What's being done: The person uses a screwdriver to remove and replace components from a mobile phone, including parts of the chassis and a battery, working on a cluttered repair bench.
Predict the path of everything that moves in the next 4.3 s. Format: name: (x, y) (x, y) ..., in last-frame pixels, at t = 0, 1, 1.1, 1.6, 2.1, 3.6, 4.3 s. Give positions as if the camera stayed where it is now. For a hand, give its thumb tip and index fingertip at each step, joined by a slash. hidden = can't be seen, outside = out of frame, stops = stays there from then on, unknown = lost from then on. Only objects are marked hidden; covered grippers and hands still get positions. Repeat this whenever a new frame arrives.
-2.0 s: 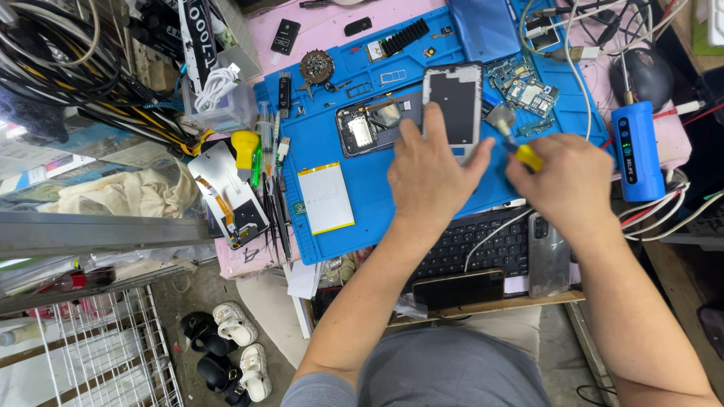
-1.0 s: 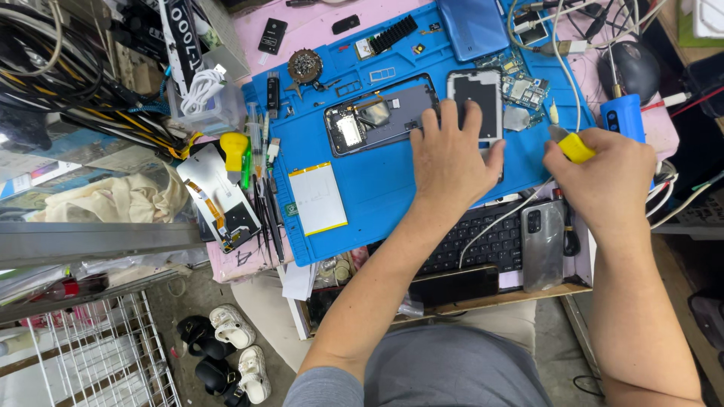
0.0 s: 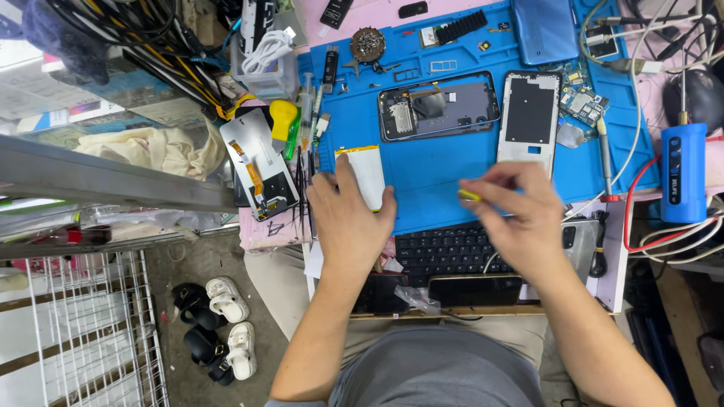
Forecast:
yellow-handled scraper: (469, 196) (341, 194) (337, 168) (335, 173) (335, 185) hidden hidden
hollow phone frame with black bottom module: (438, 106) (438, 106) (438, 106) (438, 106) (438, 106) (476, 98) (456, 95)
blue electric screwdriver: (683, 173) (683, 173) (683, 173) (683, 173) (683, 173) (683, 173) (696, 164)
left hand: (388, 192)/(339, 155) (338, 226)/(336, 202) (341, 228)/(339, 205) (340, 231)/(340, 209) (340, 231)/(340, 209) (460, 139)/(477, 62) (452, 125)/(454, 56)
right hand: (471, 204)/(470, 184) (377, 203)/(357, 189) (369, 176)/(351, 160) (369, 182)/(343, 162) (377, 208)/(354, 186) (622, 199)/(631, 191) (679, 169)/outside

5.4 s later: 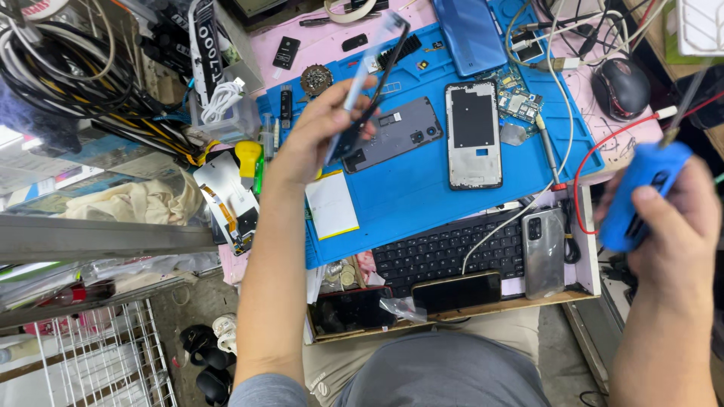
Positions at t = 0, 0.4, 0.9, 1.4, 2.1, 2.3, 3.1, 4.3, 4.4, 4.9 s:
hollow phone frame with black bottom module: (368, 88) (371, 111) (381, 122) (368, 118) (356, 119) (354, 121) (331, 160) (328, 161) (326, 159) (338, 157)
blue electric screwdriver: (643, 197) (481, 272) (474, 273) (451, 282) (442, 283) (437, 284) (451, 272) (452, 266) (458, 268) (450, 260)
left hand: (346, 119)/(372, 83) (327, 122)/(382, 90) (338, 133)/(393, 105) (324, 132)/(374, 97) (313, 145)/(365, 96) (312, 150)/(363, 98) (310, 186)/(301, 101) (272, 171)/(311, 129) (267, 168)/(305, 126) (278, 165)/(325, 120)
right hand: (640, 188)/(639, 166) (481, 257)/(465, 239) (465, 262)/(452, 243) (441, 268)/(429, 258) (426, 277)/(421, 258) (424, 277)/(417, 260) (434, 265)/(429, 247) (436, 265)/(436, 240) (441, 262)/(439, 242) (434, 258)/(433, 236)

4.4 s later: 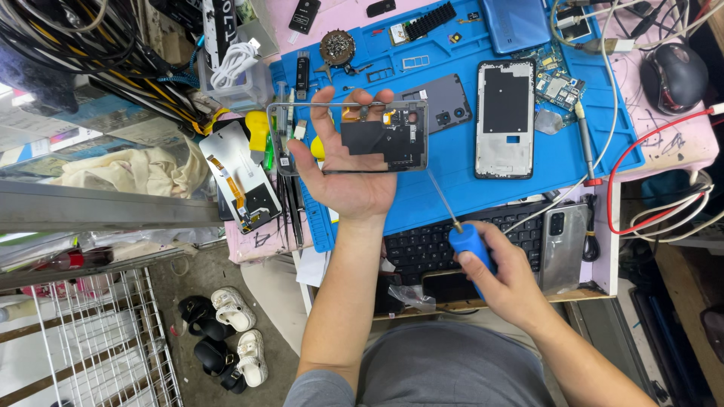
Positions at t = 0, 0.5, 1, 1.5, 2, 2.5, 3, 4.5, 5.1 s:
hollow phone frame with black bottom module: (348, 138) (364, 136) (369, 132) (377, 134) (375, 136) (392, 141) (413, 151) (431, 207) (440, 190)
blue electric screwdriver: (474, 259) (466, 250) (465, 249) (456, 254) (460, 249) (455, 251) (443, 253) (479, 261) (500, 267)
left hand: (283, 144)/(327, 98) (296, 141)/(350, 93) (298, 138)/(362, 92) (301, 141)/(366, 97) (303, 143)/(368, 97) (315, 154)/(388, 111) (331, 179)/(415, 121) (391, 219)/(378, 207) (364, 295)/(353, 280)
right hand: (461, 255)/(460, 233) (454, 250)/(455, 226) (453, 251)/(452, 228) (446, 260)/(445, 233) (449, 253)/(448, 229) (443, 256)/(443, 231) (432, 259)/(429, 234) (473, 279)/(465, 247) (515, 264)/(483, 236)

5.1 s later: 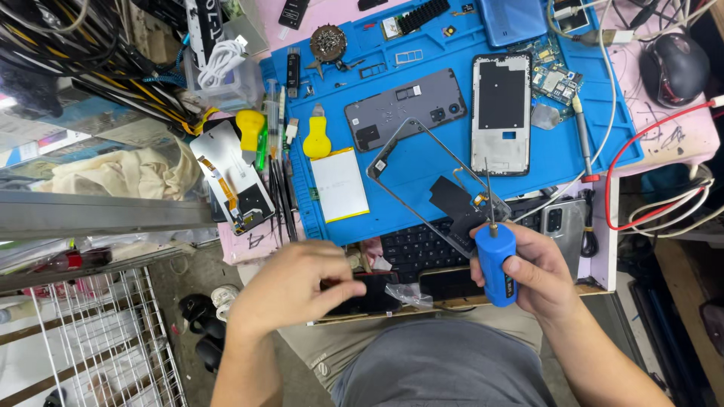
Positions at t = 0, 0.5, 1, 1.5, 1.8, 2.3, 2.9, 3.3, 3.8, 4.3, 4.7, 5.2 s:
hollow phone frame with black bottom module: (437, 188) (421, 187) (387, 160) (377, 164) (355, 164) (366, 165) (388, 185) (407, 201) (420, 215) (439, 220) (438, 219) (432, 202)
blue electric screwdriver: (498, 266) (468, 282) (473, 284) (475, 285) (475, 291) (476, 284) (477, 277) (481, 267) (493, 255) (484, 255) (486, 253) (474, 266)
left hand: (360, 295)/(349, 280) (377, 234)/(391, 158) (340, 171)/(396, 122) (333, 193)/(384, 127) (318, 202)/(359, 132) (331, 204)/(373, 139) (353, 232)/(422, 154) (373, 238)/(438, 172) (377, 232)/(454, 195) (390, 230)/(461, 207) (395, 222)/(461, 205) (375, 202)/(458, 184)
right hand: (513, 263)/(481, 234) (491, 279)/(453, 247) (470, 287)/(461, 253) (465, 286)/(462, 258) (466, 291)/(461, 262) (467, 283)/(461, 256) (468, 276)/(461, 248) (473, 264)/(466, 236) (482, 253)/(476, 224) (470, 263)/(470, 231) (471, 260)/(472, 229) (461, 276)/(461, 244)

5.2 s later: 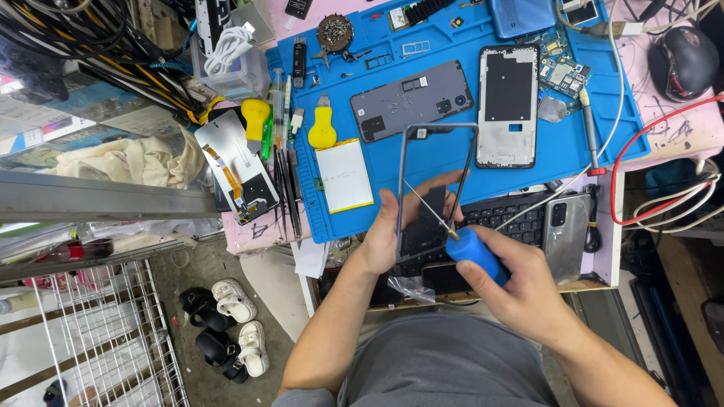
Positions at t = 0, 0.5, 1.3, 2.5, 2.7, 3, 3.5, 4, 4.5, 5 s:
hollow phone frame with black bottom module: (434, 191) (379, 136) (449, 128) (495, 69) (529, 137) (506, 164) (519, 129) (515, 101) stops
blue electric screwdriver: (477, 257) (460, 281) (517, 266) (509, 254) (507, 258) (509, 247) (528, 241) (526, 239) (525, 241) (513, 242)
left hand: (377, 191)/(461, 174) (331, 156)/(409, 105) (451, 171)/(412, 113) (472, 117)/(467, 25) (495, 143)/(535, 77) (488, 127)/(506, 93) (466, 100)/(463, 101) (469, 124)/(465, 125) (488, 104)/(479, 103) (387, 110)/(378, 72)
right hand: (464, 266)/(464, 234) (446, 291)/(446, 259) (525, 260)/(515, 230) (513, 247)/(510, 221) (511, 256)/(507, 225) (511, 240)/(508, 215) (533, 235)/(530, 203) (532, 231)/(527, 205) (528, 232)/(525, 206) (513, 236)/(509, 209)

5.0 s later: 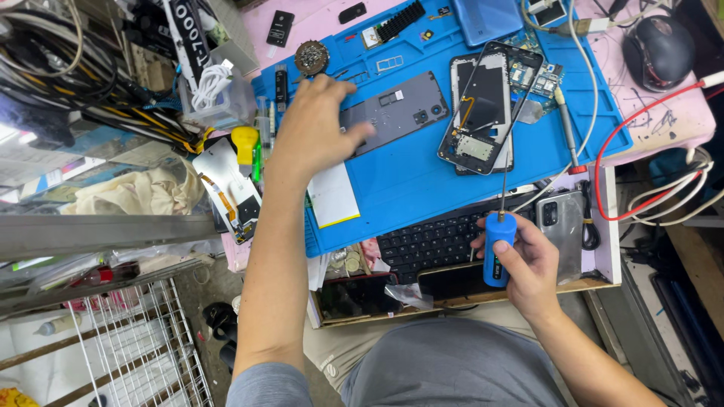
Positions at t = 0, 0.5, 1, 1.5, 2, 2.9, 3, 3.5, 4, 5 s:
blue electric screwdriver: (498, 249) (487, 254) (486, 254) (486, 253) (488, 252) (488, 250) (490, 251) (457, 237) (462, 218) (443, 273)
gray-blue phone back cover: (395, 113) (387, 116) (388, 112) (384, 111) (381, 82) (381, 90) (380, 87) (415, 174) (424, 174) (318, 153)
left hand: (363, 129)/(352, 94) (370, 155)/(349, 109) (370, 149)/(348, 118) (361, 139)/(352, 105) (351, 100)/(349, 94) (349, 101)/(344, 97) (349, 101)/(345, 97) (408, 227)/(421, 197) (402, 196)/(408, 164) (302, 175)/(312, 110)
right hand: (498, 243)/(493, 216) (484, 246)/(480, 220) (484, 247)/(480, 221) (485, 246)/(481, 220) (486, 245)/(483, 219) (486, 244)/(483, 218) (487, 244)/(485, 217) (469, 226)/(442, 199) (464, 204)/(446, 180) (434, 266)/(426, 243)

